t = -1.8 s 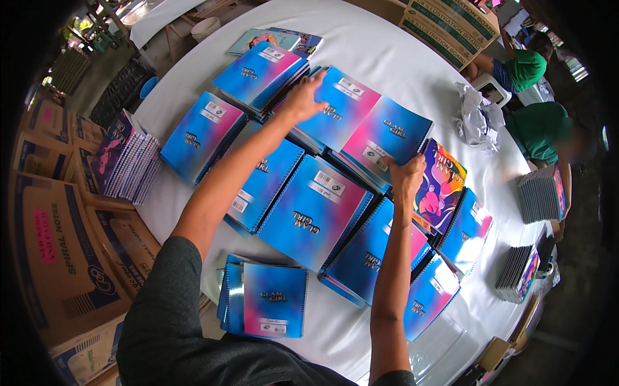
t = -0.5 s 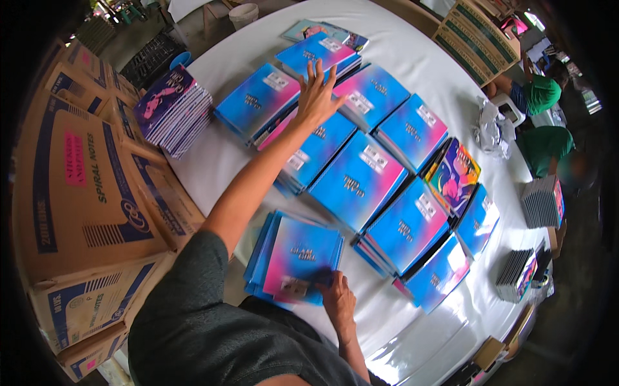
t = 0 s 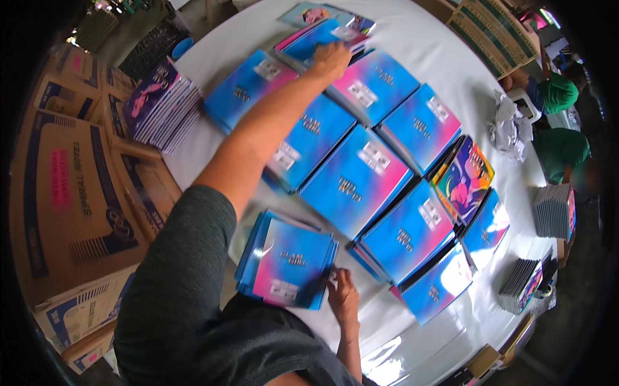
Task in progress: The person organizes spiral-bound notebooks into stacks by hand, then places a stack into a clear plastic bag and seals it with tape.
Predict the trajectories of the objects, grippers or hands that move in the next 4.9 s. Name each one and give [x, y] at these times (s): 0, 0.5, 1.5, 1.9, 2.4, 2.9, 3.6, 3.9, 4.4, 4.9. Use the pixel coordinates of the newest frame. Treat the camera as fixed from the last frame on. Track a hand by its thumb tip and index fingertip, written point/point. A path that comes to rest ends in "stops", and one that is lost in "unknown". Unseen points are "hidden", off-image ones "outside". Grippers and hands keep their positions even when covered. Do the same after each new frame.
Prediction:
stack of blue and pink spiral notebooks: [287, 261] [287, 261] [284, 282] [311, 281] [329, 269] [323, 276] [326, 282] [326, 282] [324, 283] [328, 298]
blue and pink spiral notebook: [319, 43] [271, 254] [265, 275] hidden hidden hidden hidden hidden hidden hidden
left hand: [340, 60]/[343, 47] [295, 281]/[287, 244] [252, 303]/[250, 269] [290, 291]/[302, 245] [294, 282]/[308, 228] [292, 294]/[307, 233] [283, 277]/[301, 244] [287, 276]/[300, 246] [282, 274]/[296, 245] [294, 294]/[302, 275]
right hand: [329, 281]/[335, 269] [338, 273]/[334, 267] [287, 308]/[316, 278] [316, 309]/[348, 282] [319, 297]/[356, 274] [316, 305]/[352, 278] [315, 308]/[352, 285] [315, 305]/[352, 284] [312, 306]/[347, 284] [331, 331]/[366, 306]

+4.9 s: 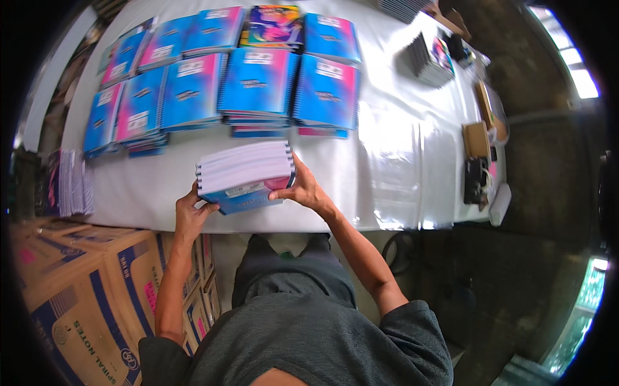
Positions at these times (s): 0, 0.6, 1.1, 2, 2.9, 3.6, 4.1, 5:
stack of blue and pink spiral notebooks: [246, 178] [420, 166] [413, 171] stops
clear plastic wrapping: [401, 169] [401, 169] [401, 169] [399, 175] [410, 172] [407, 178] [411, 178] [403, 174]
left hand: [220, 202]/[214, 182] [418, 159]/[409, 149] [401, 167]/[394, 152] [370, 184]/[374, 167] [416, 180]/[402, 148] [417, 180]/[396, 152] [416, 180]/[400, 150] [381, 197]/[359, 178]
right hand: [271, 197]/[278, 152] [433, 160]/[424, 166] [427, 169]/[426, 170] [450, 202]/[454, 201] [435, 193]/[429, 186] [427, 233]/[422, 226] [433, 180]/[434, 171] [423, 191]/[421, 183]

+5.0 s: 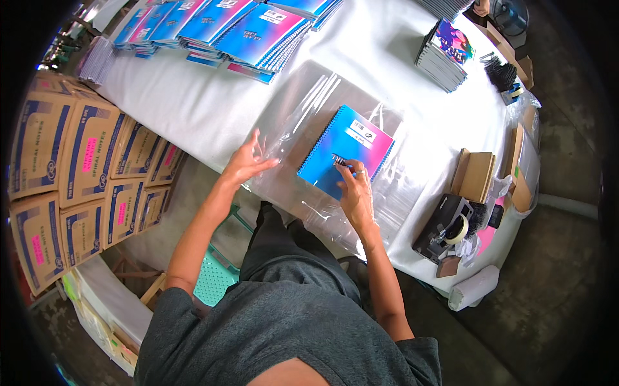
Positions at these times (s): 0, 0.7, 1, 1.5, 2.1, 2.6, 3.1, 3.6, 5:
stack of blue and pink spiral notebooks: [346, 153] [347, 156] [347, 162] [345, 162] [344, 166] [342, 160] [340, 155] [340, 156] [343, 168]
clear plastic wrapping: [329, 152] [339, 153] [345, 156] [346, 157] [347, 161] [345, 159] [343, 158] [342, 157] [351, 159]
left hand: [274, 158]/[261, 127] [316, 126]/[342, 97] [351, 141]/[392, 136] [350, 144]/[364, 157] [359, 155]/[372, 162] [352, 148]/[405, 147] [350, 144]/[407, 146] [347, 144]/[405, 142] [330, 139]/[341, 116]
right hand: [338, 181]/[339, 170] [326, 171]/[330, 171] [333, 178]/[333, 174] [341, 175]/[343, 170] [357, 191]/[350, 167] [369, 201]/[370, 177] [438, 257]/[434, 254] [420, 266]/[424, 268] [351, 178]/[388, 162]

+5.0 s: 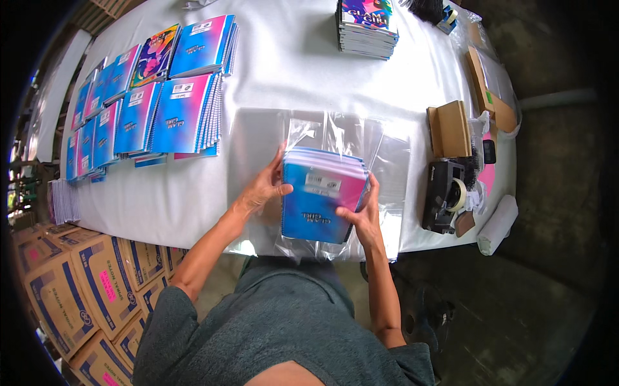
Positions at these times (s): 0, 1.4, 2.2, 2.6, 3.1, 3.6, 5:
stack of blue and pink spiral notebooks: [323, 196] [326, 187] [329, 184] [325, 193] [325, 187] [312, 181] [332, 184]
left hand: [296, 187]/[295, 151] [310, 206]/[316, 190] [313, 180]/[326, 167] [305, 193]/[326, 180] [289, 207]/[321, 188] [287, 197]/[313, 190] [239, 97]/[252, 80]
right hand: [333, 211]/[361, 171] [348, 213]/[349, 200] [348, 190]/[347, 173] [349, 216]/[336, 186] [430, 217]/[439, 202] [453, 224]/[447, 222] [281, 215]/[283, 196]

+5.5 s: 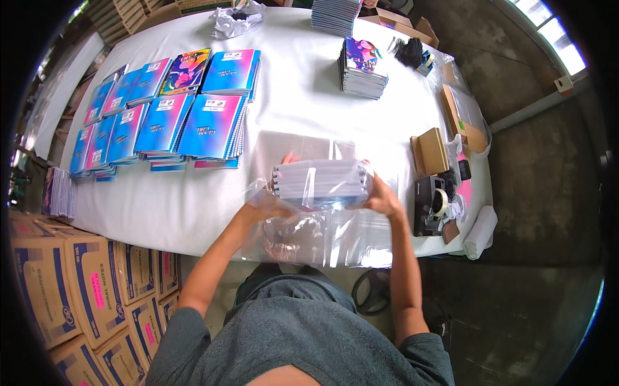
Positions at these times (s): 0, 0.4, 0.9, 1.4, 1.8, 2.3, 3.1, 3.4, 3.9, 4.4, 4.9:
left hand: [292, 219]/[286, 164] [305, 191]/[302, 146] [276, 201]/[273, 175] [282, 201]/[288, 182] [276, 204]/[280, 184] [281, 207]/[291, 187] [282, 208]/[291, 185] [284, 206]/[304, 187] [289, 207]/[305, 187] [299, 199]/[308, 183] [310, 188]/[323, 132]
right hand: [350, 208]/[352, 169] [364, 226]/[359, 167] [340, 181]/[336, 159] [356, 165]/[348, 138] [362, 174]/[353, 156] [318, 218]/[327, 171] [330, 215]/[341, 166] [336, 213]/[332, 173] [342, 225]/[346, 194] [336, 201]/[335, 190] [336, 190]/[340, 179]

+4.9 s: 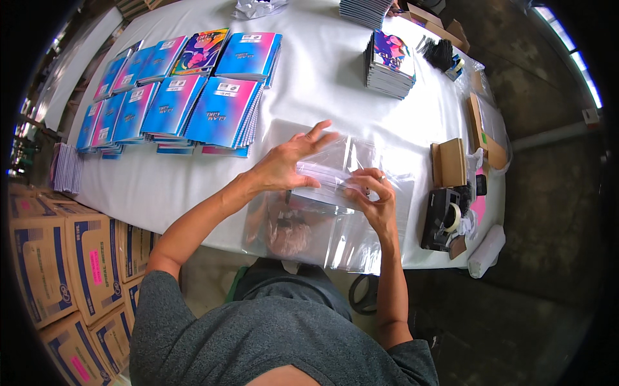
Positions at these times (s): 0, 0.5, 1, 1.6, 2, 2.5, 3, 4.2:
clear plastic wrapping: [327, 183] [328, 184] [328, 194] [329, 199] [325, 192] [324, 195] [330, 195] [330, 194]
left hand: [317, 190]/[336, 132] [318, 181]/[327, 174] [294, 206]/[333, 185] [309, 214]/[340, 177] [302, 207]/[329, 161] [301, 207]/[327, 157] [308, 206]/[325, 154] [303, 199]/[331, 157]
right hand: [343, 195]/[350, 183] [348, 187]/[344, 176] [360, 209]/[349, 190] [311, 213]/[308, 216] [422, 242]/[421, 241] [447, 245]/[442, 245] [365, 240]/[363, 246] [448, 238]/[448, 239]

